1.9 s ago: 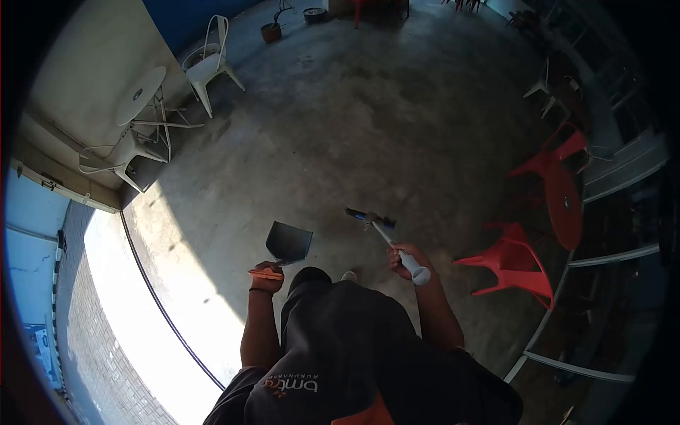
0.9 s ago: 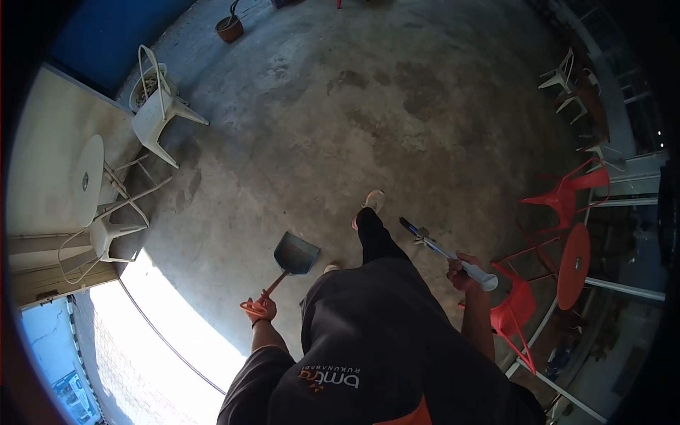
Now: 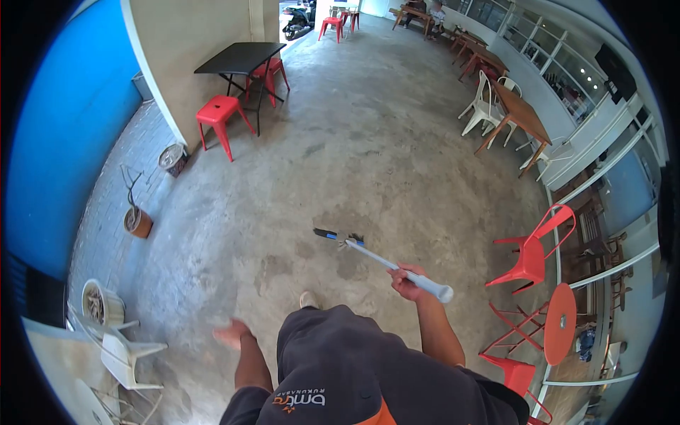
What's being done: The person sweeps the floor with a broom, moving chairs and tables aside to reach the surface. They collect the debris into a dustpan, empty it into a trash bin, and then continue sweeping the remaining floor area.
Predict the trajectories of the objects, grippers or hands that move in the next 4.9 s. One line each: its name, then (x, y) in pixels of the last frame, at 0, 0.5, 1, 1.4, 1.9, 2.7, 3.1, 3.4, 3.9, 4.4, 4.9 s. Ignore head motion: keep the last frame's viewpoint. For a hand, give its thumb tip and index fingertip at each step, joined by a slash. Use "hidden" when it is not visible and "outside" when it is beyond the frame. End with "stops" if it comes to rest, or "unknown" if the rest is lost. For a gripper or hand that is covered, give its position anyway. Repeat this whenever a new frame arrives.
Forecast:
broom with white handle and blue head: (374, 256) (391, 172) (384, 99) (368, 59) (361, 41) (338, 13) (317, 5) (306, 8) (303, 24) (309, 15) (314, 29)
left hand: (229, 318)/(214, 329) (258, 126)/(237, 119) (279, 84)/(268, 81) outside/(340, 5) outside outside outside (316, 1)/(315, 2) (313, 11)/(313, 11) (322, 3)/(322, 4) (324, 15)/(326, 15)
right hand: (400, 265)/(391, 270) (397, 171)/(394, 174) (390, 93)/(389, 93) (380, 58)/(375, 59) (365, 40)/(364, 41) (337, 14)/(339, 14) (320, 13)/(322, 13) (309, 14)/(311, 14) (309, 34)/(309, 32) (314, 25)/(315, 25) (322, 40)/(321, 40)

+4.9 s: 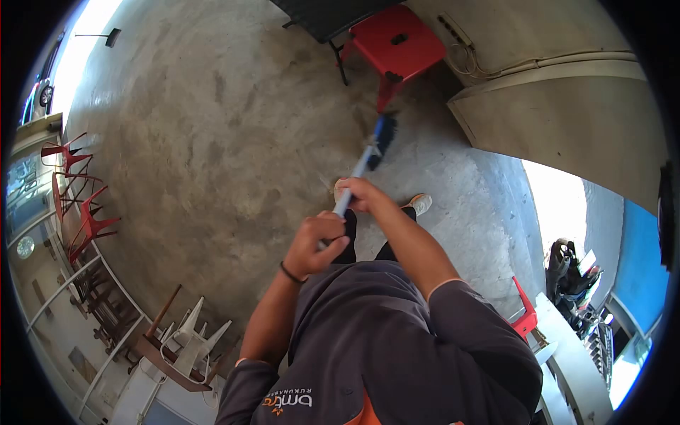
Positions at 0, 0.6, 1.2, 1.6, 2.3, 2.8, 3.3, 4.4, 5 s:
broom with white handle and blue head: (359, 170) (356, 228) (379, 203) (169, 98) (331, 137) (475, 108) (455, 106) (435, 179) (451, 178)
left hand: (343, 241)/(334, 243) (297, 300)/(293, 296) (351, 227)/(343, 231) (144, 152)/(140, 155) (248, 265)/(257, 233) (461, 178)/(462, 164) (339, 183)/(329, 161) unknown
right hand: (336, 184)/(341, 186) (340, 211)/(337, 214) (363, 197)/(359, 202) (178, 116)/(182, 119) (333, 165)/(334, 174) (447, 116)/(445, 123) (450, 115)/(446, 122) (432, 198)/(428, 204) (449, 194)/(442, 198)

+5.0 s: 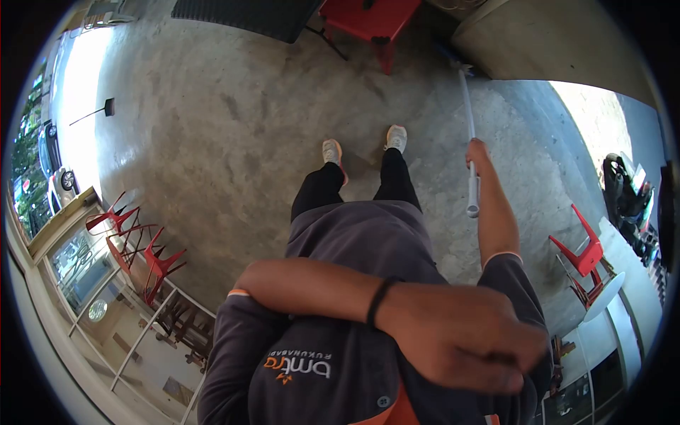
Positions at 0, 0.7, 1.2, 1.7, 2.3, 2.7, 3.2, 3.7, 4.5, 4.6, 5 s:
broom with white handle and blue head: (470, 122) (420, 166) (345, 168) (279, 203) (238, 144) (127, 143) (176, 173) (155, 149) (126, 118) (144, 110) (143, 77)
left hand: (514, 382)/(497, 371) (265, 218)/(262, 211) (287, 252)/(277, 214) (281, 300)/(275, 294) (197, 175)/(198, 176) (110, 177)/(110, 180) (139, 191)/(145, 197) (125, 171)/(129, 171) (96, 137)/(100, 142) (111, 121)/(116, 128) (110, 97)/(111, 107)
right hand: (473, 139)/(468, 145) (411, 187)/(412, 187) (338, 185)/(337, 188) (302, 197)/(301, 203) (253, 147)/(256, 148) (141, 143)/(142, 146) (201, 163)/(201, 166) (177, 148)/(177, 150) (147, 115)/(149, 117) (169, 106)/(171, 108) (156, 87)/(156, 88)

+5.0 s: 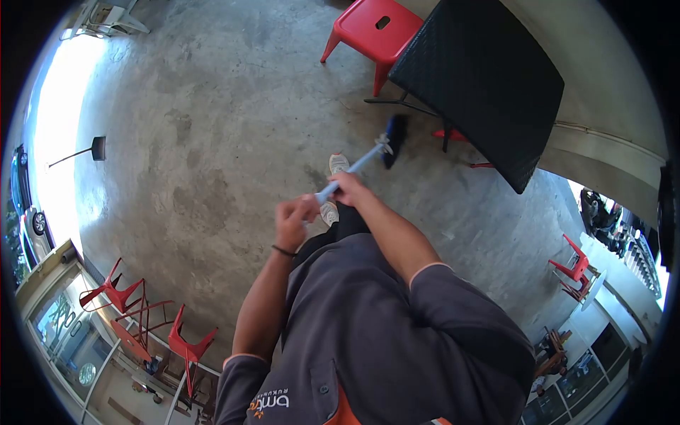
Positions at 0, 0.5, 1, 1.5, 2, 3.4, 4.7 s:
broom with white handle and blue head: (355, 168) (255, 178) (357, 254) (391, 203) (409, 166) (278, 261) (217, 182)
left hand: (306, 196)/(308, 219) (263, 303)/(253, 295) (329, 357)/(337, 335) (294, 298)/(275, 280) (303, 305)/(283, 288) (251, 303)/(246, 296) (170, 201)/(175, 203)
right hand: (328, 176)/(332, 180) (247, 203)/(254, 211) (353, 260)/(355, 266) (376, 243)/(374, 252) (403, 187)/(398, 195) (290, 246)/(293, 251) (229, 173)/(229, 178)

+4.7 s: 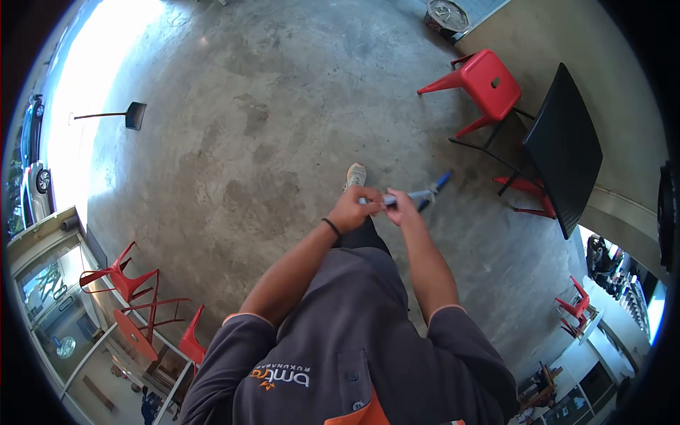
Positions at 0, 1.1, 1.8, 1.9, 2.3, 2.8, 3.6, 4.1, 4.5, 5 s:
broom with white handle and blue head: (407, 198) (422, 91) (212, 33) (192, 32) outside outside outside outside outside (185, 10)
left hand: (379, 209)/(378, 212) (392, 92)/(381, 96) (199, 41)/(192, 46) (190, 32)/(181, 38) outside outside outside outside outside outside
right hand: (388, 188)/(387, 192) (393, 105)/(396, 107) (214, 61)/(217, 60) (199, 59)/(203, 58) outside/(249, 1) (399, 3)/(401, 5) (232, 4)/(236, 3) outside outside (210, 43)/(213, 38)

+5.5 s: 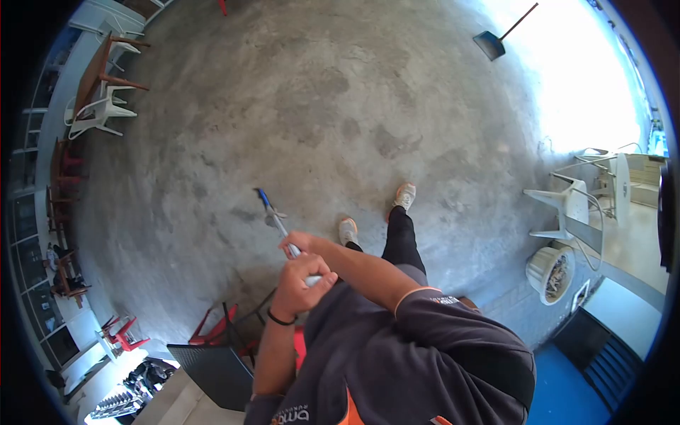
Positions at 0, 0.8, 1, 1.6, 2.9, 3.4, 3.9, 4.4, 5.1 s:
broom with white handle and blue head: (286, 235) (452, 89) (419, 84) (285, 134) (238, 39) (286, 15) outside (466, 77) outside
left hand: (333, 273)/(322, 280) (471, 112)/(459, 116) (449, 112)/(437, 116) (305, 118)/(295, 131) (264, 8)/(250, 14) outside outside (459, 28)/(452, 21) outside
right hand: (279, 247)/(284, 247) (429, 114)/(430, 116) (390, 120)/(394, 122) (286, 163)/(290, 161) (240, 77)/(246, 77) (286, 52)/(289, 53) outside (442, 93)/(441, 93) outside

